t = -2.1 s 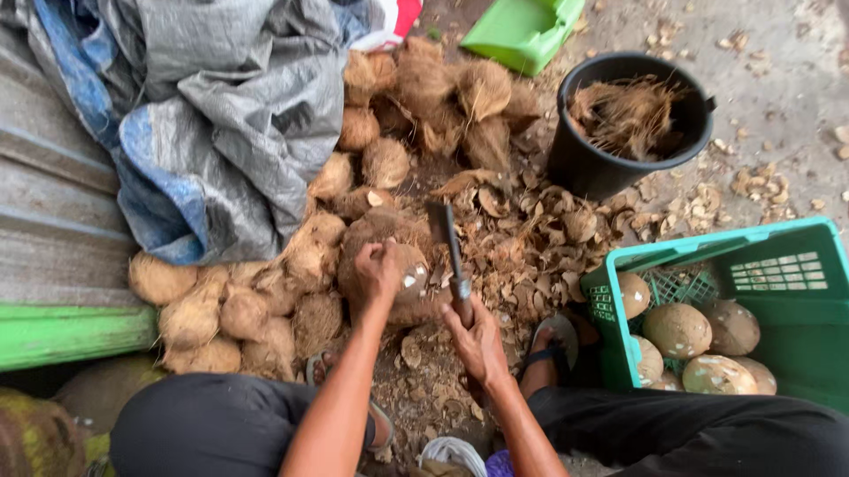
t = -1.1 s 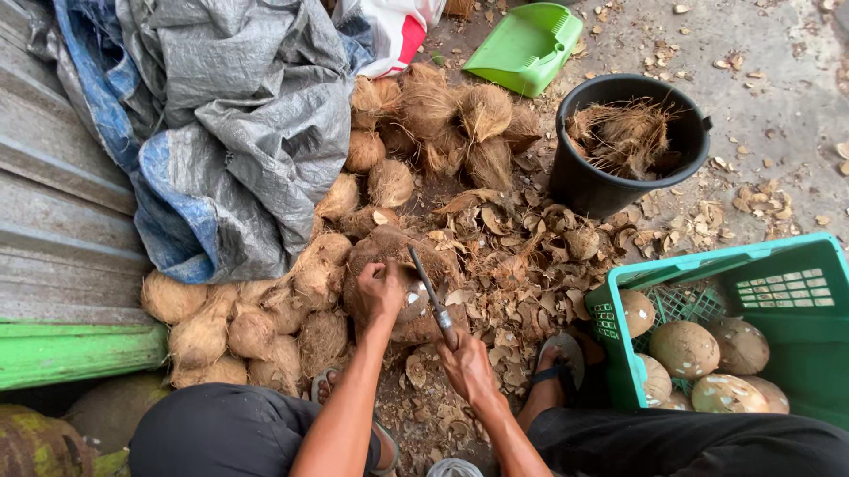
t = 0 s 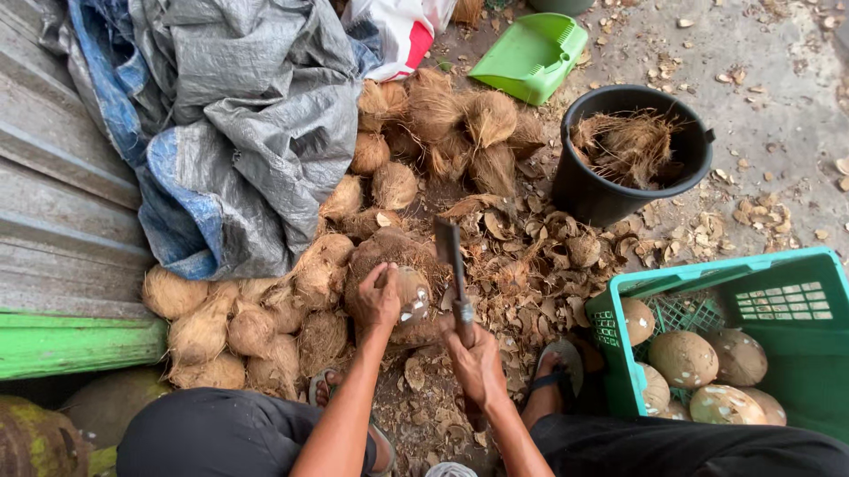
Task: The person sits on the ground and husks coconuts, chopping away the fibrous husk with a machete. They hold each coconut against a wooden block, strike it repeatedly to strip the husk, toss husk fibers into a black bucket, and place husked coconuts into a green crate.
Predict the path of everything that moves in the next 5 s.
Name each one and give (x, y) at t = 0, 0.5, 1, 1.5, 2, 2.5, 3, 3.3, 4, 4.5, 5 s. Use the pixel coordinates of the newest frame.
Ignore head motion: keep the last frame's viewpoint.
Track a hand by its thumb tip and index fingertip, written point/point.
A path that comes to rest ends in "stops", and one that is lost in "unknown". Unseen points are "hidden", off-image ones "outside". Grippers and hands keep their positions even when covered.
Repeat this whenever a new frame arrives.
wooden-handled machete: (462, 302) (474, 307) (451, 325) (440, 324) (438, 323) (442, 316) (442, 323) (440, 322) (444, 327) (442, 322) (446, 314)
right hand: (447, 335)/(449, 350) (450, 333)/(459, 355) (444, 351)/(438, 347) (438, 355)/(435, 363) (429, 342)/(436, 359) (431, 340)/(437, 357) (434, 339)/(441, 350) (433, 351)/(443, 365) (434, 349)/(446, 361) (437, 352)/(448, 363) (435, 340)/(447, 358)

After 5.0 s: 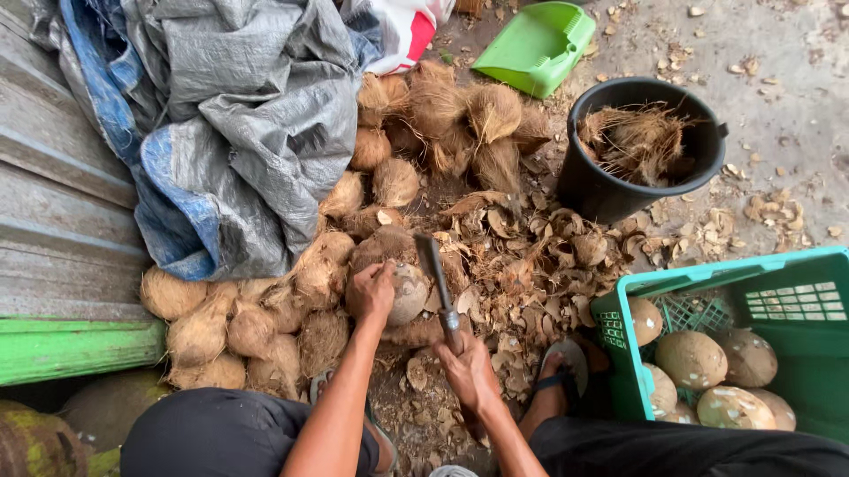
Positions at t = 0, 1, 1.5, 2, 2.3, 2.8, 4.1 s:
wooden-handled machete: (448, 314) (454, 313) (450, 319) (448, 323) (477, 306) (449, 324) (475, 295)
right hand: (437, 340)/(449, 359) (442, 341)/(448, 347) (440, 349)/(445, 357) (443, 342)/(453, 355) (450, 332)/(457, 354) (436, 350)/(443, 363) (452, 328)/(460, 350)

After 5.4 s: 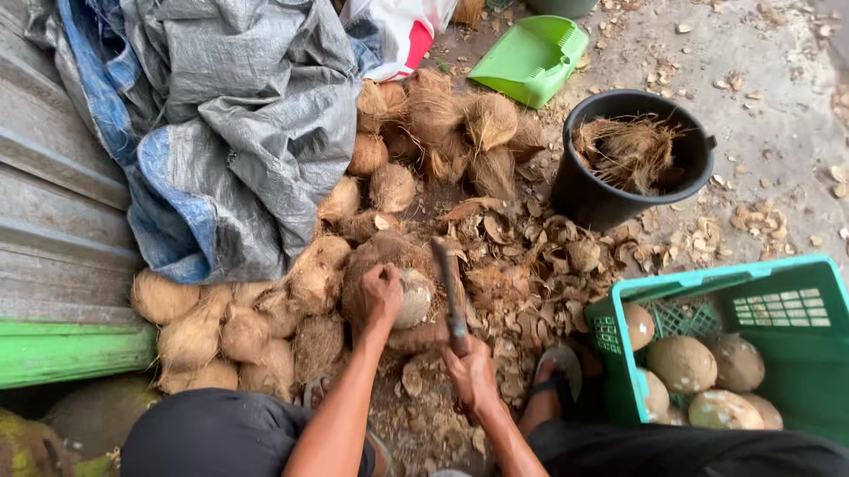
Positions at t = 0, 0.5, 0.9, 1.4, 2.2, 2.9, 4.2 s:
left hand: (390, 265)/(388, 284) (387, 265)/(389, 282) (398, 266)/(398, 281) (391, 269)/(394, 288) (400, 262)/(402, 258) (400, 265)/(401, 273) (392, 268)/(395, 272)
right hand: (440, 346)/(454, 356) (436, 348)/(448, 364) (444, 343)/(450, 353) (448, 342)/(461, 363) (456, 347)/(468, 366) (439, 349)/(441, 360) (440, 354)/(451, 374)

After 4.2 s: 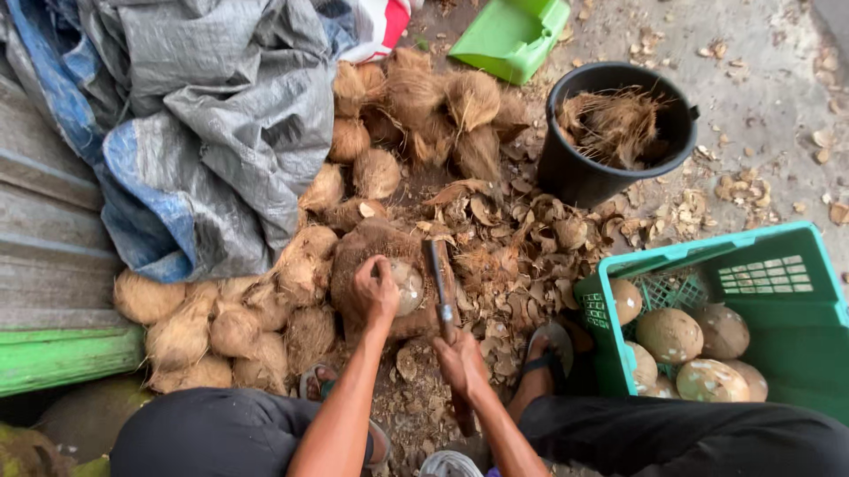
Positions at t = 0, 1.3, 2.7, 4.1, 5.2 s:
right hand: (434, 339)/(446, 357) (427, 327)/(443, 346) (429, 324)/(437, 336) (432, 326)/(437, 333) (430, 334)/(440, 345)

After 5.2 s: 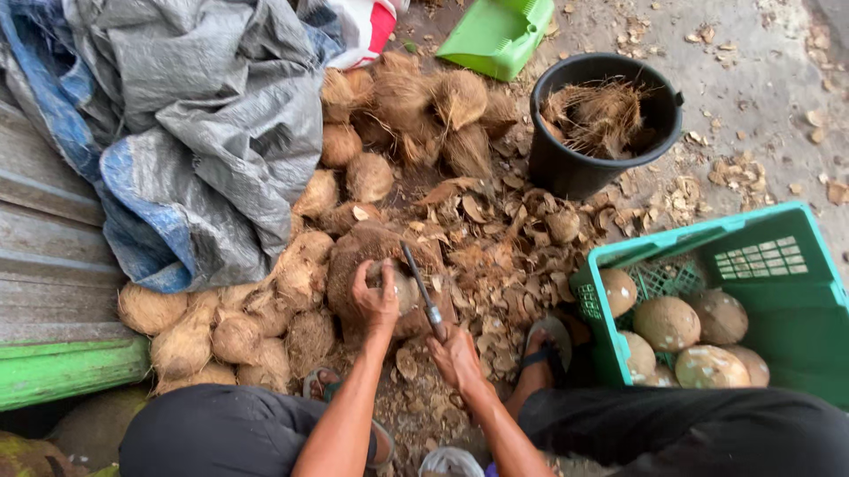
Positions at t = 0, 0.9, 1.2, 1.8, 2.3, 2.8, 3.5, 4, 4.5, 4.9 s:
wooden-handled machete: (431, 310) (439, 302) (440, 297) (443, 289) (442, 290) (430, 306) (439, 290) (448, 284) (426, 307) (433, 303)
left hand: (391, 259)/(377, 258) (389, 266)/(374, 260) (383, 263)/(362, 255) (373, 251)/(375, 254) (359, 264)/(369, 270) (389, 270)/(350, 266) (361, 253)/(365, 254) (362, 256)/(376, 262) (369, 257)/(376, 261) (373, 257)/(376, 259)
right hand: (431, 332)/(442, 343) (432, 336)/(442, 347) (433, 329)/(444, 341) (430, 319)/(434, 334) (429, 318)/(435, 328) (421, 330)/(428, 334) (431, 318)/(439, 327) (430, 315)/(430, 326) (421, 323)/(434, 340) (435, 325)/(432, 336)

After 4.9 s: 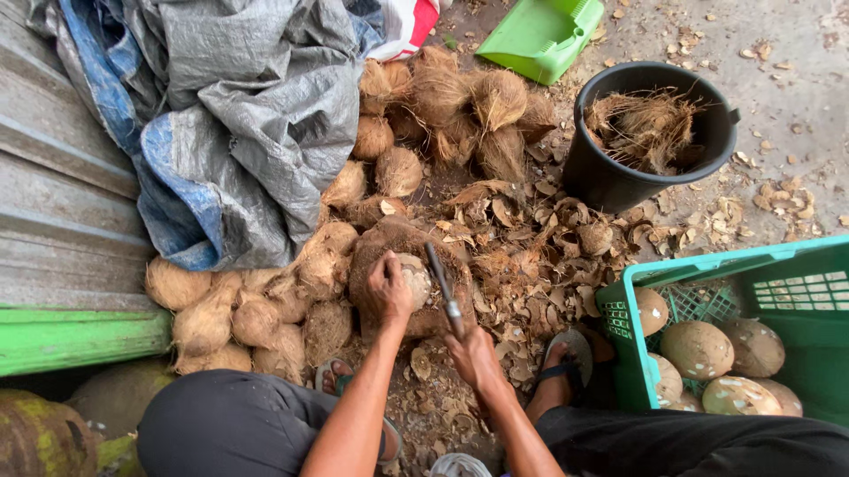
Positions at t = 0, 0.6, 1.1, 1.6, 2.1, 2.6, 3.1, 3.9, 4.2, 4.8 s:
wooden-handled machete: (451, 306) (450, 299) (454, 303) (445, 314) (445, 312) (465, 304) (470, 289) (466, 314) (452, 311) (450, 311)
left hand: (394, 254)/(396, 256) (392, 256)/(397, 259) (405, 259)/(383, 251) (391, 252)/(392, 265) (400, 255)/(394, 263) (402, 259)/(395, 258) (395, 260)/(400, 263) (407, 263)/(402, 264) (410, 266)/(387, 253) (405, 260)/(390, 264)
right hand: (451, 329)/(447, 340) (440, 323)/(452, 342) (442, 329)/(453, 346) (444, 334)/(444, 349) (439, 334)/(447, 348) (446, 327)/(450, 342) (449, 320)/(457, 342) (444, 345)/(453, 356) stops

